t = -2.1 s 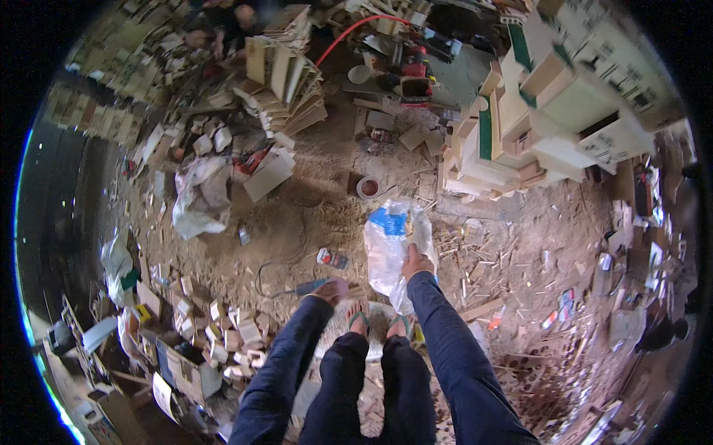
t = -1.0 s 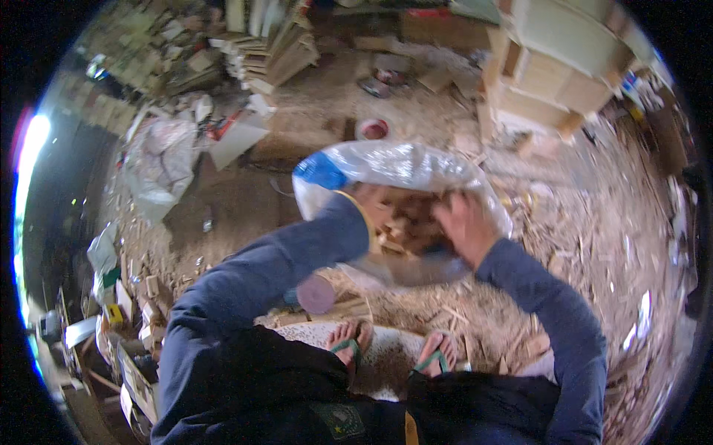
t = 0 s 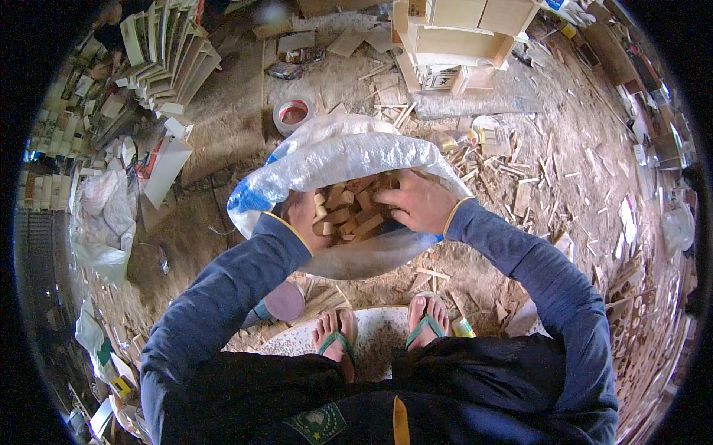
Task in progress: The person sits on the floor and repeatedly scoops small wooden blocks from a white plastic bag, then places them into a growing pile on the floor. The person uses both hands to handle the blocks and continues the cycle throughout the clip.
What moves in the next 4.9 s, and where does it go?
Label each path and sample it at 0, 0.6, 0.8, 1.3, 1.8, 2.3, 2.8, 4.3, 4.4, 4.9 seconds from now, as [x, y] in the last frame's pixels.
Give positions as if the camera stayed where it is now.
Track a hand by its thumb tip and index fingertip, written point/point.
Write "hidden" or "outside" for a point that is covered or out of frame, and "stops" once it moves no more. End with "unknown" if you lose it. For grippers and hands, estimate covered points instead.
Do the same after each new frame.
handful of small wooden blocks: hidden [376, 213] [382, 218] [393, 203] [383, 186] [364, 193] [389, 198] [560, 171] [556, 181] [522, 199]
left hand: [336, 232]/[319, 173] [330, 232]/[340, 207] [328, 226]/[334, 195] [330, 193]/[335, 195] [335, 185]/[353, 194] [330, 179]/[349, 198] [324, 169]/[356, 185] [355, 230]/[365, 188] [346, 234]/[358, 191] [345, 235]/[359, 204]
right hand: [394, 214]/[376, 197] [381, 211]/[367, 207] [385, 212]/[363, 212] [386, 185]/[355, 199] [352, 194]/[350, 183] [360, 209]/[346, 184] [388, 211]/[381, 193] [495, 170]/[491, 155] [517, 178]/[514, 171] [515, 200]/[518, 195]

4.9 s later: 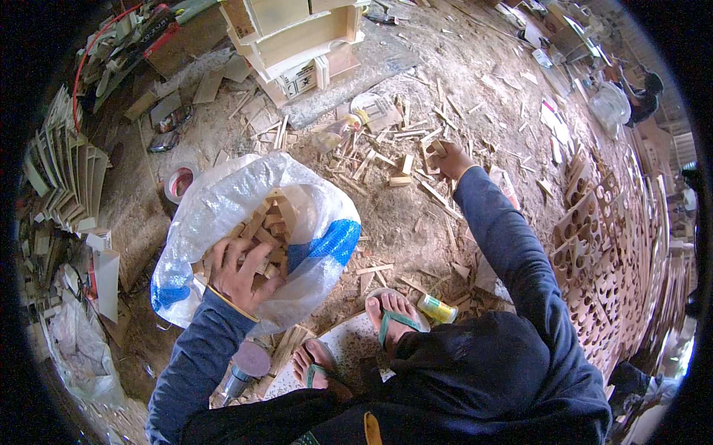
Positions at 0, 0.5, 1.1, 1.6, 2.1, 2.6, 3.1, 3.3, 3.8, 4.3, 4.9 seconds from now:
handful of small wooden blocks: [426, 159] [414, 179] stops
handful of small wooden blocks: hidden hidden [242, 268] [228, 248] [246, 247] [266, 233] [291, 230] [295, 235] [307, 241] [268, 260] [294, 230]
left hand: [268, 279]/[264, 245] [257, 273]/[255, 242] [240, 274]/[239, 251] [205, 246]/[220, 227] [219, 242]/[248, 233] [249, 249]/[234, 226] [236, 256]/[232, 243] [263, 279]/[252, 250] [259, 289]/[245, 249] [264, 284]/[247, 255] [223, 259]/[217, 234]
right hand: [427, 160]/[428, 153] [427, 117]/[434, 111] [418, 179]/[424, 166] [407, 129]/[415, 121] [262, 255]/[237, 223] [284, 217]/[268, 217] [288, 222]/[265, 203] [300, 200]/[266, 203] [291, 224]/[277, 221] [276, 288]/[258, 242] [287, 241]/[272, 219]

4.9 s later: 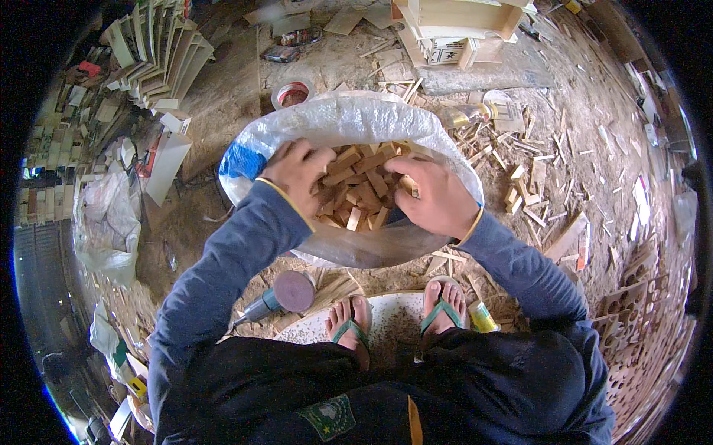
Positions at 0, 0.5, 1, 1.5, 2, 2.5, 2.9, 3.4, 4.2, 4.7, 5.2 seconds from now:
handful of small wooden blocks: [408, 185] [415, 176] [397, 192] [397, 192] [388, 210] [398, 215] [447, 207] [547, 205] [540, 197] stops
small wooden block: hidden [305, 173] [305, 179] [325, 184] [331, 191] [337, 197] [343, 203] [346, 220] stops
left hand: [318, 183]/[323, 155] [334, 194]/[320, 162] [340, 187]/[334, 185] [339, 184]/[358, 170] [361, 217]/[371, 171] [375, 237]/[379, 170] [351, 217]/[363, 187] [361, 229]/[369, 213] stops
right hand: [396, 192]/[390, 165] [387, 188]/[391, 162] [391, 171]/[377, 172] [395, 174]/[384, 177] [415, 164]/[381, 179] [398, 208]/[386, 191] [441, 206]/[435, 186] [557, 184]/[547, 189] [550, 177]/[537, 185] stops

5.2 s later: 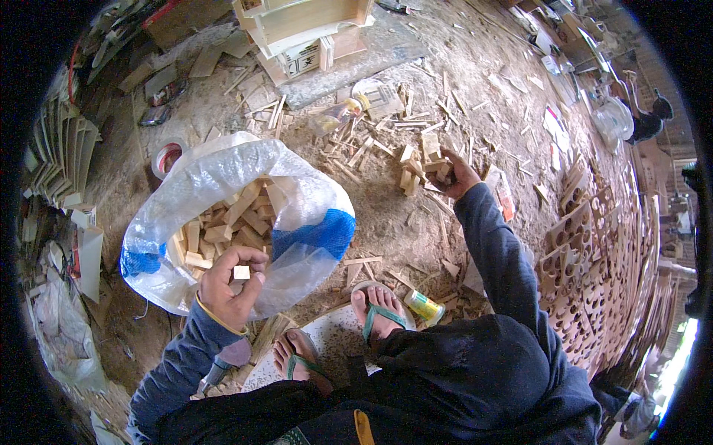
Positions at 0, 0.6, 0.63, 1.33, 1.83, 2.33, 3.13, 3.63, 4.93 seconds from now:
small wooden block: [241, 273] [242, 273] [242, 273] [227, 242] [218, 223] [225, 239] [243, 275] [219, 216] hidden
handful of small wooden blocks: hidden hidden hidden hidden hidden [289, 200] [300, 244] [312, 229] [327, 237]
left hand: [257, 276]/[260, 260] [259, 277]/[259, 261] [259, 277]/[259, 261] [239, 236]/[249, 213] [216, 219]/[218, 201] [241, 195]/[240, 185] [265, 259]/[268, 230] [246, 213]/[246, 187] [301, 272]/[300, 239]
right hand: [442, 146]/[432, 159] [434, 149]/[426, 162] [434, 149]/[427, 162] [291, 210]/[276, 205] [291, 204]/[277, 178] [303, 213]/[296, 179] [291, 197]/[264, 213] [322, 172]/[281, 197] [318, 258]/[320, 235]

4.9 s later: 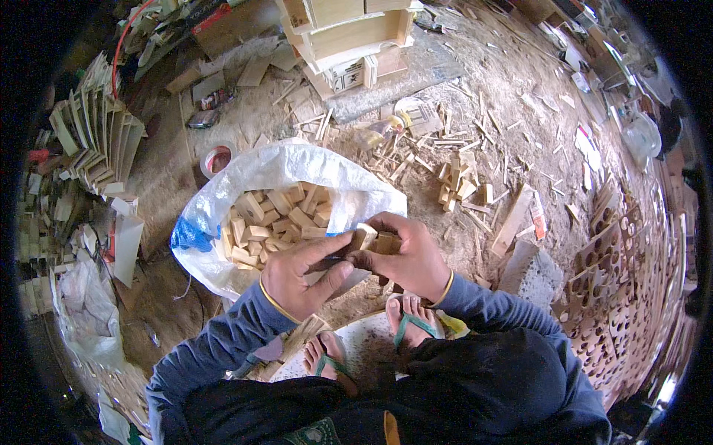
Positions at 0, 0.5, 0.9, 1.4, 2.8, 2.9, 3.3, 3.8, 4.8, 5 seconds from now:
white and blue plastic bag: [286, 222] [286, 222] [286, 222] [286, 222] [287, 221] [284, 215] [276, 212] [295, 200] [287, 218] [287, 218]
handful of small wooden blocks: [371, 240] [403, 211] [495, 183] [492, 188] hidden hidden hidden hidden hidden hidden
left hand: [345, 271]/[345, 241] [337, 280]/[339, 244] [339, 298]/[350, 274] [342, 299]/[352, 277] [289, 201]/[295, 176] [276, 194]/[281, 165] [264, 196]/[261, 184] [275, 172]/[281, 144] [309, 209]/[297, 169] [310, 213]/[297, 170]
right hand: [360, 260]/[364, 239] [381, 226]/[397, 202] [493, 156]/[489, 161] [498, 164]/[487, 168] [328, 179]/[323, 171] [332, 166]/[326, 154] [308, 179]/[287, 140] [318, 156]/[305, 131] [336, 180]/[309, 165] [326, 204]/[300, 170]

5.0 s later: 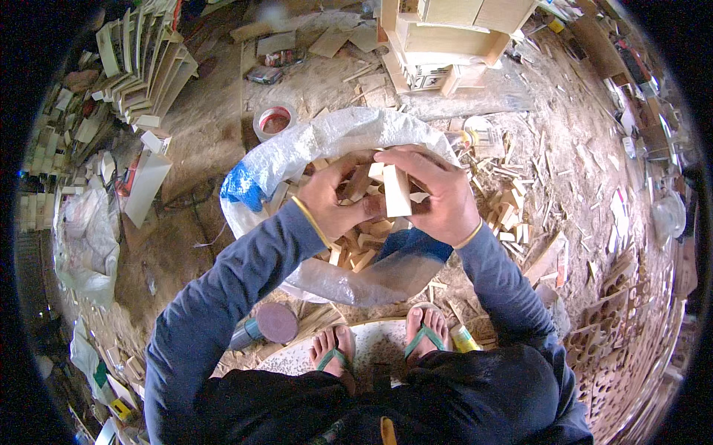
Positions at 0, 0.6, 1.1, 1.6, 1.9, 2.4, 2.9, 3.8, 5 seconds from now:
handful of small wooden blocks: [391, 188] [402, 201] [396, 213] [425, 219] [501, 213] [539, 218] [528, 209] hidden hidden
left hand: [380, 208]/[374, 158] [349, 199]/[347, 156] [369, 217]/[360, 172] [372, 214]/[369, 169] [338, 208]/[345, 181] [342, 225]/[360, 189] [346, 223]/[361, 189] [359, 184]/[372, 176] [282, 173]/[294, 162]
right hand: [396, 203]/[384, 161] [458, 157]/[382, 162] [443, 180]/[380, 177] [471, 183]/[406, 184] [546, 198]/[497, 180] [567, 214]/[537, 196] [551, 203]/[537, 193] [423, 178]/[418, 164] [366, 167]/[357, 135]

